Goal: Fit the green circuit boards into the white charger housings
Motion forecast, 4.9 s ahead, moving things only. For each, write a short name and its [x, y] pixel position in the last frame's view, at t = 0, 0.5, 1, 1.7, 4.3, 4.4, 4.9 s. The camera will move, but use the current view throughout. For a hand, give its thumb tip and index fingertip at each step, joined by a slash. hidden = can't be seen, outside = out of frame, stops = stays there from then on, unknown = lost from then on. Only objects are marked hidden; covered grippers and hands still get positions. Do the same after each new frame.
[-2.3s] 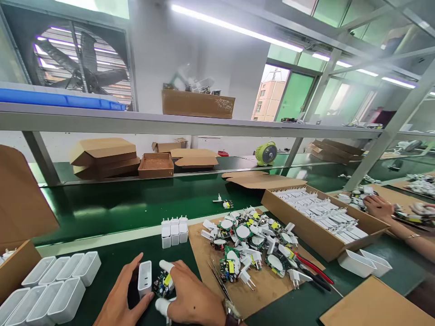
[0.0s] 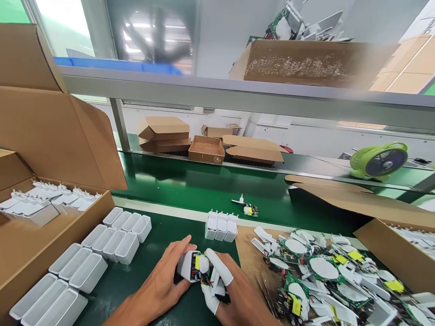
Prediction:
white charger housing: [186, 265] [186, 266] [187, 266] [187, 266] [184, 268] [191, 273] [198, 280]
left hand: [184, 275]/[190, 238] [184, 274]/[190, 238] [186, 275]/[191, 239] [187, 275]/[191, 239] [289, 271]/[291, 253] [248, 262]/[245, 238] [198, 263]/[195, 247]
right hand: [217, 289]/[202, 249] [217, 290]/[201, 251] [219, 290]/[204, 253] [217, 285]/[207, 249] [191, 299]/[192, 281] [195, 295]/[198, 277] [205, 289]/[195, 280]

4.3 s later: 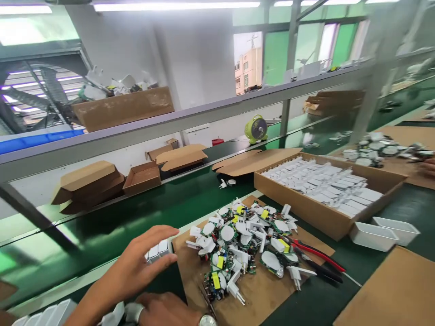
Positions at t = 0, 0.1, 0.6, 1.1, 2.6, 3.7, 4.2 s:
white charger housing: [112, 318] [121, 317] [124, 319] [129, 317] [129, 297] [128, 312] [116, 316]
green circuit board with white plug cap: hidden hidden [118, 307] [121, 304] [131, 286] [129, 291] hidden
left hand: [173, 252]/[179, 235] [143, 268]/[147, 247] [109, 304]/[121, 285] [103, 303]/[113, 277] [90, 303]/[102, 286] outside/[117, 286] [126, 323]/[99, 291]
right hand: outside/[127, 324] outside/[132, 314] [134, 322]/[120, 321] [144, 314]/[129, 310] [150, 296]/[126, 295] [135, 309]/[126, 296] [117, 302]/[119, 312]

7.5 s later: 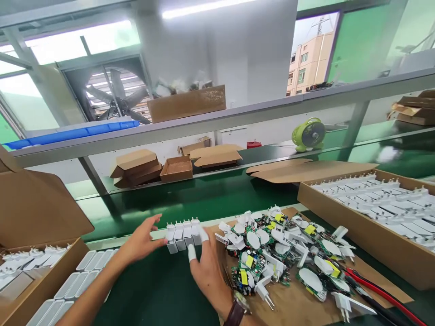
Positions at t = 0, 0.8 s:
white charger housing: [196, 234] [188, 249]
row of assembled white chargers: [181, 236] [173, 248]
left hand: [168, 237]/[165, 215] [174, 266]/[154, 229]
right hand: [193, 250]/[193, 229] [189, 260]/[189, 244]

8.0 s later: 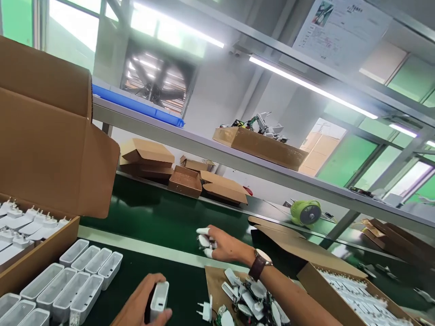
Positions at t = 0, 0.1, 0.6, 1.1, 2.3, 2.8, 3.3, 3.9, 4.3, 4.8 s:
white charger housing: [160, 300] [154, 294] [148, 306] [146, 308] hidden hidden [147, 319] [145, 316] [146, 317] [151, 317]
green circuit board with white plug cap: [207, 243] [193, 263] outside [163, 323] [173, 322] [171, 320] [170, 318] [173, 319] [175, 313] [182, 299]
green circuit board with white plug cap: [225, 318] [225, 318] [221, 324] [218, 300] stops
left hand: [163, 303]/[164, 279] [158, 299]/[161, 273] [150, 314]/[159, 283] [153, 303]/[152, 275] unknown
right hand: [206, 256]/[200, 246] [200, 280]/[191, 266] outside/[219, 310] outside outside/[177, 324] [189, 268]/[193, 270] outside/[176, 301] [188, 313]/[181, 298] outside/[181, 308] [192, 319]/[189, 295]

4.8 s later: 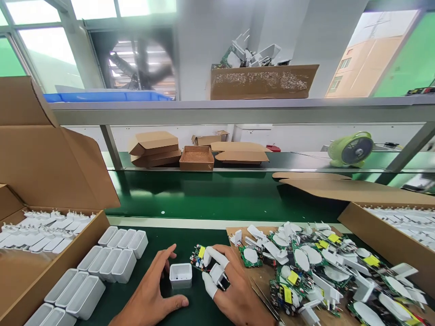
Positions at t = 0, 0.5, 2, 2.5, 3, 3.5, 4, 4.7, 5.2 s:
white charger housing: [181, 275] [185, 286] [177, 275] [178, 276] [181, 280] [190, 285] [195, 286] [188, 286] [186, 280]
green circuit board with white plug cap: [202, 258] [207, 253] [191, 274] [190, 275] [190, 279] [188, 278] [197, 272] [190, 274] [187, 270]
left hand: [179, 293]/[176, 247] [185, 299]/[184, 280] [175, 279]/[183, 258] [180, 282]/[186, 260] [184, 289]/[190, 263] [185, 318]/[188, 257] [198, 267]/[203, 277] [178, 265]/[182, 249] [168, 261]/[175, 250]
right hand: [214, 273]/[205, 254] [210, 264]/[211, 247] [210, 290]/[195, 263] [211, 293]/[195, 265] [198, 297]/[190, 268] [205, 292]/[188, 283] [208, 295]/[196, 290] [202, 289]/[186, 274] [198, 285]/[183, 277]

